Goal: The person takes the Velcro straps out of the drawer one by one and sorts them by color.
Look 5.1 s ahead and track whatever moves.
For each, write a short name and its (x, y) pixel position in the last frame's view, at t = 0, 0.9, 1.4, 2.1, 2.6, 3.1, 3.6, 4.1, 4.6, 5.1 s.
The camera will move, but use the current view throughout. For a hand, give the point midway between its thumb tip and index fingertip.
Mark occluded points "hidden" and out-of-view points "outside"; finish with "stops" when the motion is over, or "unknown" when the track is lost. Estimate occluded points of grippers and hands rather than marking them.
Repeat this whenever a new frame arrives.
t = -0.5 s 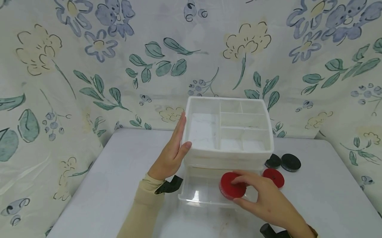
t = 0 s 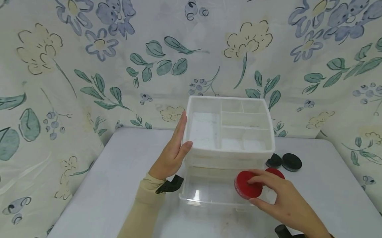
red Velcro strap roll: (248, 184) (272, 181) (282, 177) (290, 173) (295, 174) (298, 176) (299, 179) stops
right hand: (236, 190) (256, 185) (266, 179) (276, 175) (280, 176) (285, 177) (286, 178) stops

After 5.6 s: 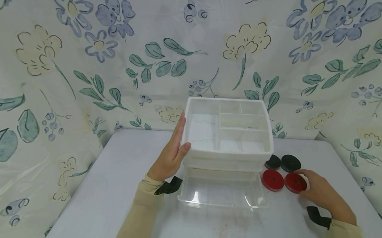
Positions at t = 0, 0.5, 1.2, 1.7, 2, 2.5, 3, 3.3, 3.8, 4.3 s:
right hand: (285, 181) (288, 173) (276, 171) (264, 175) (253, 178) (237, 190) (222, 202) (217, 209) (209, 214) (212, 210)

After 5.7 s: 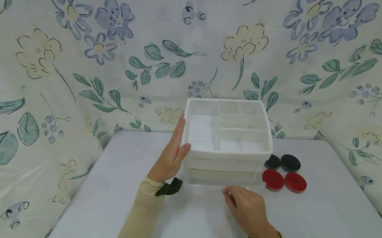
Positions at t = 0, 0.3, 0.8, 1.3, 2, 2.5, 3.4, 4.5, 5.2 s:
right hand: (214, 193) (214, 187) (214, 180) (213, 175) (212, 182) (209, 189) (208, 186) (205, 184) (204, 194)

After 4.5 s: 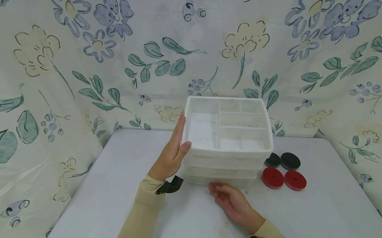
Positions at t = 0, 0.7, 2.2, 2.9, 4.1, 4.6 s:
clear plastic drawer: (220, 181) (220, 186) (220, 197) stops
right hand: (205, 183) (205, 193) (203, 216) (201, 219) (210, 192) (210, 185)

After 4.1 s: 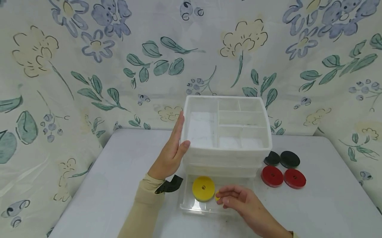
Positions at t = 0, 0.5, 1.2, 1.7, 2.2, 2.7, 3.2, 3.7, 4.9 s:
small yellow Velcro strap roll: (218, 197) (218, 197) (218, 197) (218, 197) (218, 197) (222, 195) (222, 195) (224, 196) (241, 193)
right hand: (209, 191) (210, 184) (207, 187) (206, 192) (209, 196) (209, 197) (208, 197) (211, 197) (230, 193)

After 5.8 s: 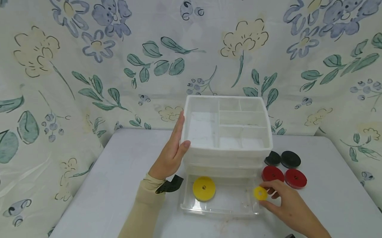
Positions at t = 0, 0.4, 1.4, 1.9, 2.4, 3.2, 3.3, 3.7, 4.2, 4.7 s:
small yellow Velcro strap roll: (260, 194) (266, 193) (274, 195) (275, 198) stops
right hand: (248, 194) (254, 193) (262, 195) (263, 198) (263, 201) (262, 196) (261, 195) (254, 191) (236, 190) (221, 189)

